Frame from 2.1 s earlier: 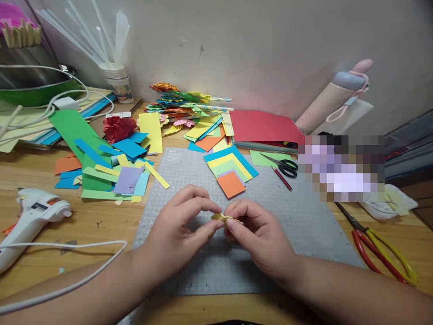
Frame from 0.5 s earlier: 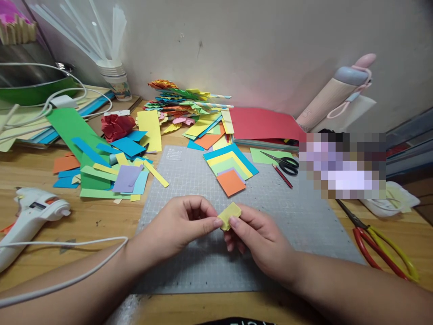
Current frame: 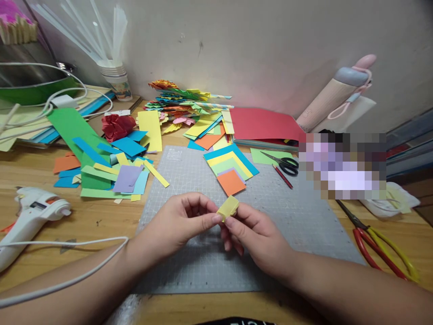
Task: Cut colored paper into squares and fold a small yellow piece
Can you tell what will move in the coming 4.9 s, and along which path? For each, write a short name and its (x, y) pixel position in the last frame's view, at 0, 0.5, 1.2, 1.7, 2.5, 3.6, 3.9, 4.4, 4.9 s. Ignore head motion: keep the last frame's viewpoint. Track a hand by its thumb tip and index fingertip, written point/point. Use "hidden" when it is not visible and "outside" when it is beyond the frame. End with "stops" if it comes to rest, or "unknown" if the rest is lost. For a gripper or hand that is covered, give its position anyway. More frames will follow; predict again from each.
small folded yellow paper: (228, 209) (227, 210) (226, 213) (226, 214) (225, 224) (218, 239) (217, 239) (220, 255) (227, 247)
left hand: (223, 218)/(217, 221) (223, 217)/(218, 227) (224, 219)/(217, 230) (230, 226)/(223, 239) (214, 228)/(223, 230) (212, 246)/(216, 247) (221, 235)/(212, 241) (214, 242)/(213, 252) (201, 237)/(200, 241)
right hand: (224, 217)/(223, 228) (222, 219)/(222, 229) (218, 221)/(223, 234) (220, 224)/(225, 238) (228, 219)/(232, 243) (228, 246)/(236, 257) (224, 235)/(234, 242) (224, 250)/(234, 253) (230, 244)/(242, 250)

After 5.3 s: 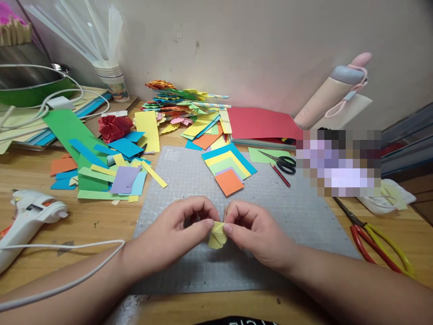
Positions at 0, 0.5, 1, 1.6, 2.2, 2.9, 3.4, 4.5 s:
small folded yellow paper: (218, 235) (216, 209) (226, 223) (220, 220) (221, 221) (222, 226) (224, 225) (219, 219)
left hand: (220, 227)/(218, 231) (216, 206)/(207, 210) (214, 224)/(214, 226) (212, 211)/(214, 213) (213, 222)/(212, 229) (213, 226)/(208, 232) (222, 221)/(217, 228) (219, 216)/(216, 223)
right hand: (220, 228)/(232, 233) (220, 222)/(224, 219) (226, 226)/(229, 228) (227, 211)/(231, 222) (222, 220)/(228, 228) (221, 229)/(227, 238) (221, 221)/(231, 230) (219, 219)/(227, 231)

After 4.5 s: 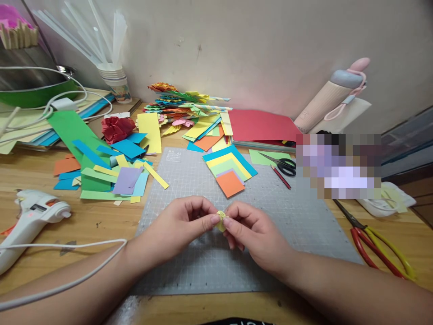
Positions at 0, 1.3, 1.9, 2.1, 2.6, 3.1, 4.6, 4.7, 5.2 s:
small folded yellow paper: (221, 220) (221, 216) (222, 229) (222, 230) (222, 236) (222, 245) (221, 231) (223, 236) (214, 220)
left hand: (221, 217)/(217, 224) (221, 218)/(214, 223) (225, 225)/(217, 232) (226, 226)/(218, 233) (226, 235)/(217, 239) (230, 245)/(218, 248) (225, 226)/(214, 233) (224, 234)/(215, 238) (217, 217)/(205, 228)
right hand: (221, 220)/(229, 232) (227, 214)/(230, 232) (225, 230)/(233, 250) (228, 235)/(234, 251) (229, 236)/(237, 260) (226, 245)/(250, 265) (225, 235)/(240, 248) (226, 239)/(243, 250) (229, 222)/(224, 216)

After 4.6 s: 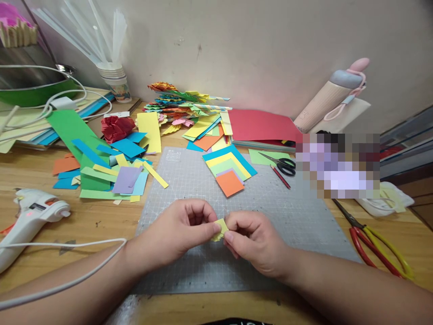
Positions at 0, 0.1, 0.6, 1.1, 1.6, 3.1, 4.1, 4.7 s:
small folded yellow paper: (220, 230) (222, 235) (214, 219) (218, 227) (219, 217) (226, 222) (224, 239) (218, 226)
left hand: (224, 226)/(213, 232) (223, 233)/(215, 237) (216, 216)/(205, 227) (218, 210)/(212, 216) (220, 215)/(211, 222) (222, 222)/(212, 233) (219, 232)/(203, 246) (215, 222)/(204, 233)
right hand: (224, 234)/(240, 247) (225, 238)/(242, 249) (229, 221)/(223, 215) (224, 228)/(230, 230) (224, 220)/(229, 223) (225, 228)/(230, 233) (218, 245)/(231, 246) (219, 224)/(229, 234)

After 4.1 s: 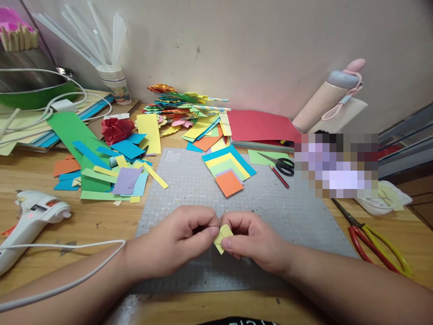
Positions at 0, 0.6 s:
small folded yellow paper: (223, 238) (218, 226)
left hand: (218, 231)/(202, 246) (215, 221)/(203, 232)
right hand: (218, 245)/(231, 246) (219, 223)/(228, 233)

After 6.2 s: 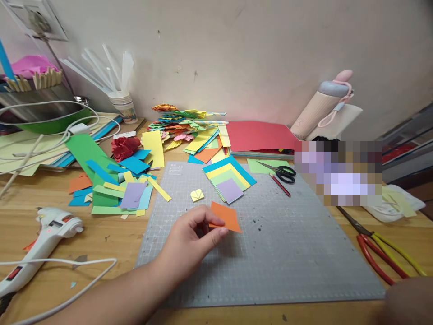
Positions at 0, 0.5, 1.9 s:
orange paper square: (225, 218) (221, 215) (223, 236)
left hand: (225, 228)/(220, 230) (223, 225)/(217, 230) (222, 246)/(215, 255)

